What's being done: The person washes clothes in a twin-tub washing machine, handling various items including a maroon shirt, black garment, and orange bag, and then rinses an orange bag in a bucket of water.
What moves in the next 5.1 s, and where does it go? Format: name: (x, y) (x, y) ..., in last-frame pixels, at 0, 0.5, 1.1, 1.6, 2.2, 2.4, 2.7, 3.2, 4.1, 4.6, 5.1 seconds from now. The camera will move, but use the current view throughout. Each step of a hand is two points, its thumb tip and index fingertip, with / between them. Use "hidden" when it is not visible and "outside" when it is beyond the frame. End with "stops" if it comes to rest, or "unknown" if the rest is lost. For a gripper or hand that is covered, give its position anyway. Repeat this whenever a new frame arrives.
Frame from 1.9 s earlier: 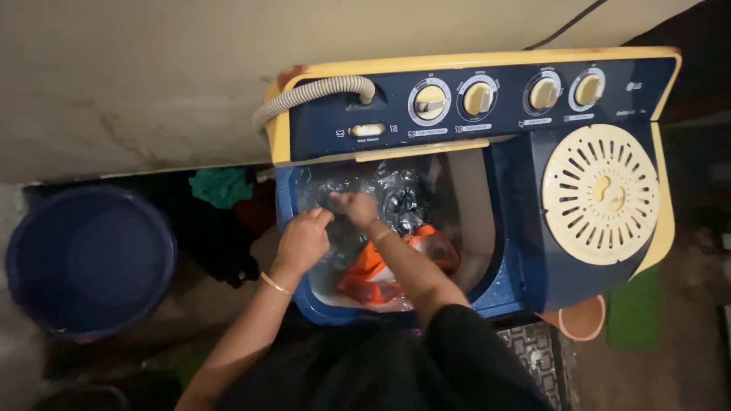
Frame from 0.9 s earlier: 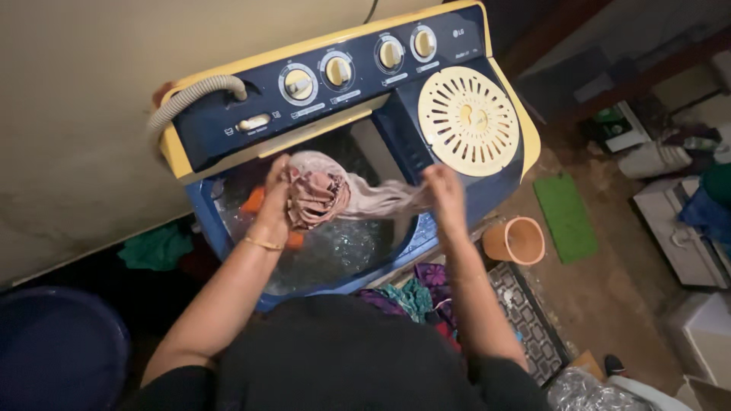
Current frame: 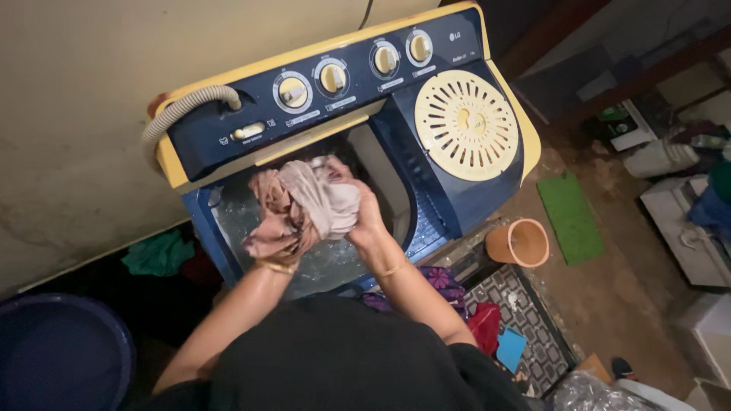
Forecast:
pinkish-beige garment: (304, 205) (334, 199) (319, 225) (319, 236) (153, 254) (149, 252) (149, 252) (149, 252) (149, 252) (149, 252) hidden
orange bag: (303, 246) (303, 246) (303, 246) (303, 246) (324, 220) (319, 210) (314, 224) (315, 239) (306, 208) (281, 187) (216, 184)
left hand: (286, 178)/(308, 175) (292, 171)/(316, 163) (330, 186)/(335, 199) (343, 194)/(349, 213) (251, 233)/(231, 210) (281, 253)/(282, 230) (283, 252)/(278, 235) (303, 275)/(275, 252) (309, 184)/(318, 175) (238, 176)/(238, 164) (124, 239)/(125, 242)
right hand: (347, 179)/(325, 173) (355, 192)/(336, 192) (328, 229)/(331, 210) (326, 242)/(320, 219) (327, 243)/(336, 224) (314, 239)/(337, 210) (314, 229)/(322, 231) (333, 227)/(320, 216) (350, 241)/(343, 200) (363, 181)/(355, 165) (315, 150)/(303, 135)

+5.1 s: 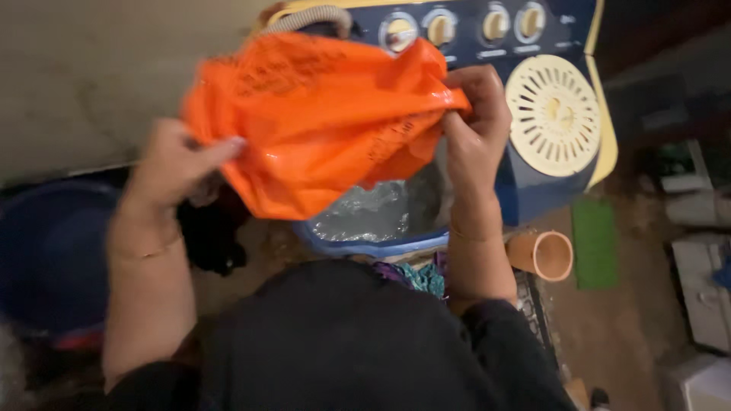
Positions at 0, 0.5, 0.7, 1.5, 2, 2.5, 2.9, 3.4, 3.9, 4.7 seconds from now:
orange bag: (320, 120) (187, 138) (196, 173) (246, 196) stops
small black garment: hidden hidden hidden hidden hidden hidden (372, 199) (450, 220) (488, 211) hidden
left hand: (237, 146)/(232, 149) (119, 131)/(114, 113) (177, 166)/(150, 157) (350, 177)/(350, 168) (364, 196)/(367, 190) (369, 210)/(368, 211) (363, 205)/(362, 205) (359, 212)/(354, 209) (428, 213)/(427, 193) (479, 295)/(494, 286)
right hand: (449, 115)/(447, 96) (269, 135)/(271, 105) (296, 170)/(302, 133) (350, 200)/(348, 196) (389, 228)/(392, 212) (363, 201)/(353, 169) (380, 206)/(381, 206) (476, 231)/(478, 218) (434, 234)/(458, 218) (442, 297)/(469, 294)

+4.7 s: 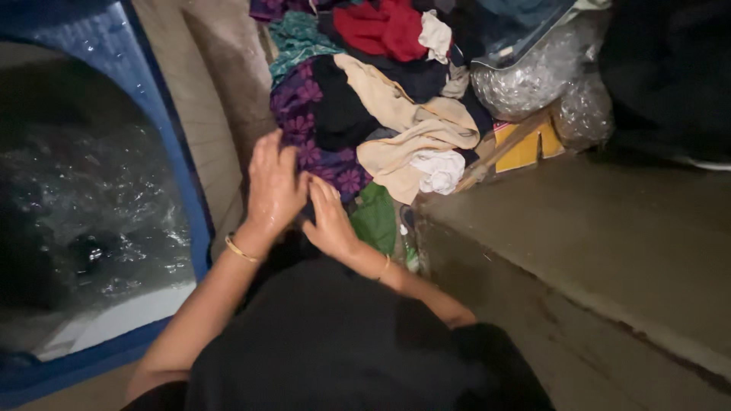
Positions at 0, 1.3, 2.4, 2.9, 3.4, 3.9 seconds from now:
bundle of black, maroon and cream clothes: (388, 97) (432, 85) (390, 176) (344, 107) (6, 234) (82, 262)
left hand: (304, 174)/(293, 150) (376, 178)/(375, 114) (354, 189)/(355, 186) (294, 229)/(297, 224) (89, 233)/(88, 217) (216, 198)/(121, 116)
right hand: (301, 217)/(307, 180) (380, 158)/(380, 147) (416, 163)/(430, 151) (392, 178)/(398, 163) (226, 274)/(214, 251) (343, 180)/(335, 204)

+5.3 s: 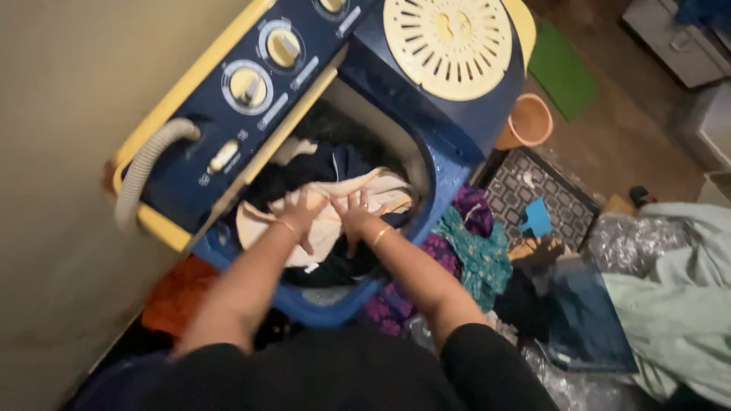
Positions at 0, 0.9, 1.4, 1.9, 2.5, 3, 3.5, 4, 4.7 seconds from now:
orange bag: (180, 297) (180, 297) (180, 297) (180, 297) (180, 297) (180, 297) (180, 297) (183, 264) (116, 347)
bundle of black, maroon and cream clothes: (326, 215) (343, 220) (364, 150) (307, 191) stops
left hand: (318, 245)/(332, 188) (370, 222)/(370, 205) (347, 206)/(346, 204) (206, 325)/(197, 309) outside outside (194, 329)/(172, 335) (208, 310)/(193, 320) (212, 318)/(196, 328)
right hand: (345, 256)/(330, 194) (358, 242)/(357, 240) (369, 186)/(368, 176) (208, 280)/(195, 283) (162, 394)/(152, 389) (190, 354)/(186, 348) (215, 285)/(200, 278) (217, 229)/(209, 222) (198, 328)/(175, 319)

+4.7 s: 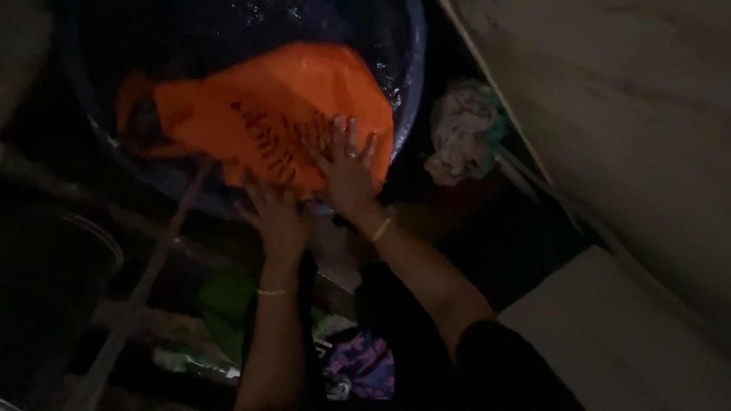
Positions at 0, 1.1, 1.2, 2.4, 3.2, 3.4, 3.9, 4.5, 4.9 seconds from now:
orange bag: (280, 116) (294, 116) (287, 117) (424, 281) hidden hidden hidden hidden outside
left hand: (315, 203)/(288, 171) (309, 206)/(292, 168) (306, 207)/(293, 170) (276, 374)/(394, 241) unknown
right hand: (297, 193)/(304, 132) (332, 154)/(307, 122) (333, 136)/(300, 113) outside unknown

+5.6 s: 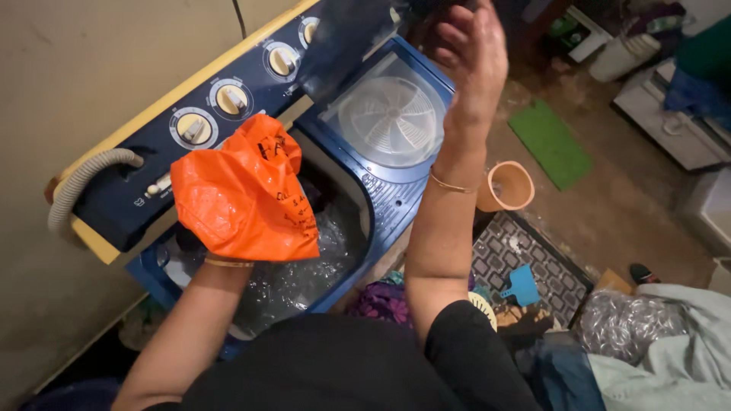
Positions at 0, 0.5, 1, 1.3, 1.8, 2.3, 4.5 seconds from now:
orange bag: (246, 194) (244, 199) (235, 214) (235, 227) (316, 202) (448, 127) (406, 180)
dark blue spin tub lid: (360, 34) (413, 76) (419, 78) (315, 54) (333, 61) (420, 73) (490, 61)
translucent inner spin lid: (388, 118) (385, 141) (392, 109) (351, 53) (373, 62) (404, 82) (437, 159)
left hand: (216, 169)/(244, 157) (220, 177)/(249, 164) (206, 190)/(236, 176) (211, 201)/(241, 187) (292, 167)/(318, 160) (386, 89)/(401, 89) (458, 112)/(435, 41)
right hand: (483, 37)/(485, 12) (405, 132)/(425, 141) (416, 110)/(407, 90) (365, 76)/(356, 45) (399, 71)/(392, 36) (457, 124)/(470, 94) (463, 166)/(474, 152)

